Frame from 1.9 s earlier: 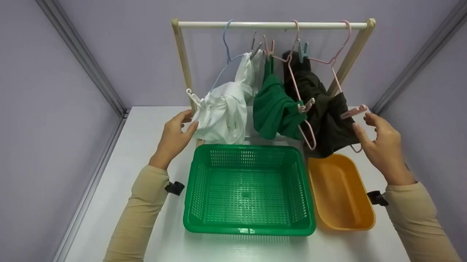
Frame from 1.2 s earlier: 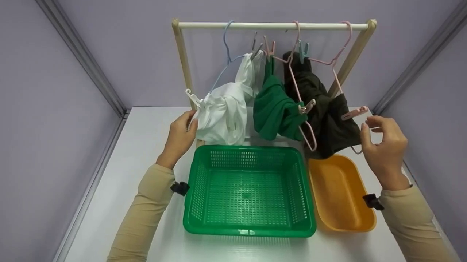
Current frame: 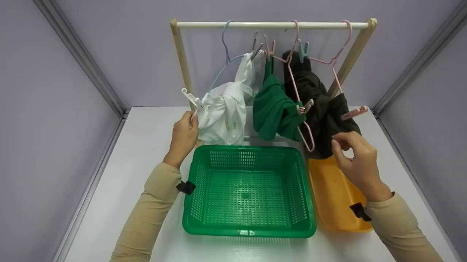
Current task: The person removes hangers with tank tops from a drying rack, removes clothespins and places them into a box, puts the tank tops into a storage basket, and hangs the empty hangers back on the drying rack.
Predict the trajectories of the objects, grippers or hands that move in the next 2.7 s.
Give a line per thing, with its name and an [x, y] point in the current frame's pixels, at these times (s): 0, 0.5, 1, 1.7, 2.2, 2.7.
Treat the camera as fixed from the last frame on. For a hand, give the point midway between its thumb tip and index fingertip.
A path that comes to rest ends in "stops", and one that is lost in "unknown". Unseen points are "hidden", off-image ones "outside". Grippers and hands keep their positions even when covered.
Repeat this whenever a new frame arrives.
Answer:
white clothespin: [190, 98] [190, 98] [190, 98] [188, 97] [184, 95] [180, 94]
left hand: [199, 116] [203, 120] [203, 116] [198, 115] [194, 115] [188, 114]

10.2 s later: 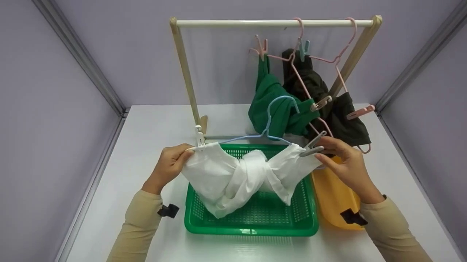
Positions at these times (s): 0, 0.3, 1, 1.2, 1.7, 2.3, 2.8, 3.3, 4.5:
blue hanger: [266, 135] [268, 135] [265, 134] [263, 135] [259, 135] [260, 140] stops
left hand: [197, 151] [200, 150] [201, 151] [203, 153] [208, 150] [206, 152] stops
right hand: [318, 148] [318, 146] [314, 146] [314, 144] [310, 144] [310, 152] [311, 156] [310, 157] [317, 157]

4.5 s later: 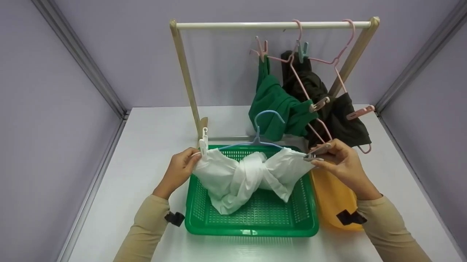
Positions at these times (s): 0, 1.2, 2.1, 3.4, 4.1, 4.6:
gray clothespin: [315, 154] [322, 178] [326, 182] [323, 195] stops
right hand: [317, 157] [320, 177] [322, 180] [320, 182] [322, 181] [315, 188]

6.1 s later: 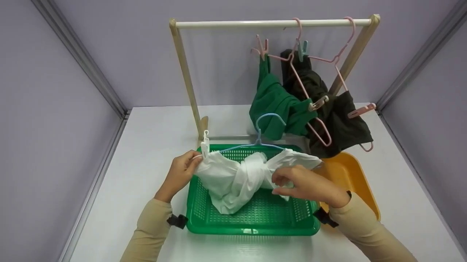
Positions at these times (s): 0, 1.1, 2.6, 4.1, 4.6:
white tank top: [250, 176] [243, 178] [241, 184] [240, 188] [239, 190]
right hand: [273, 187] [245, 179] [219, 149] [205, 156] [202, 158]

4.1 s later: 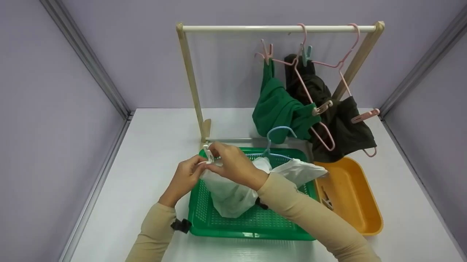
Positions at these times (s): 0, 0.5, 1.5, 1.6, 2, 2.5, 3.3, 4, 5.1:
blue hanger: [268, 152] [267, 153] [267, 154] [267, 153] [266, 153] [266, 153] [265, 153] [263, 150] [258, 147]
white tank top: [242, 191] [241, 193] [242, 193] [242, 192] [242, 192] [241, 194] [236, 200] [238, 196] [249, 182]
white clothespin: [209, 154] [208, 157] [210, 157] [211, 156] [213, 156] [217, 160] [224, 177] [237, 181] [269, 178]
right hand: [209, 158] [206, 161] [211, 160] [211, 160] [212, 159] [216, 163] [223, 178] [236, 185] [267, 181]

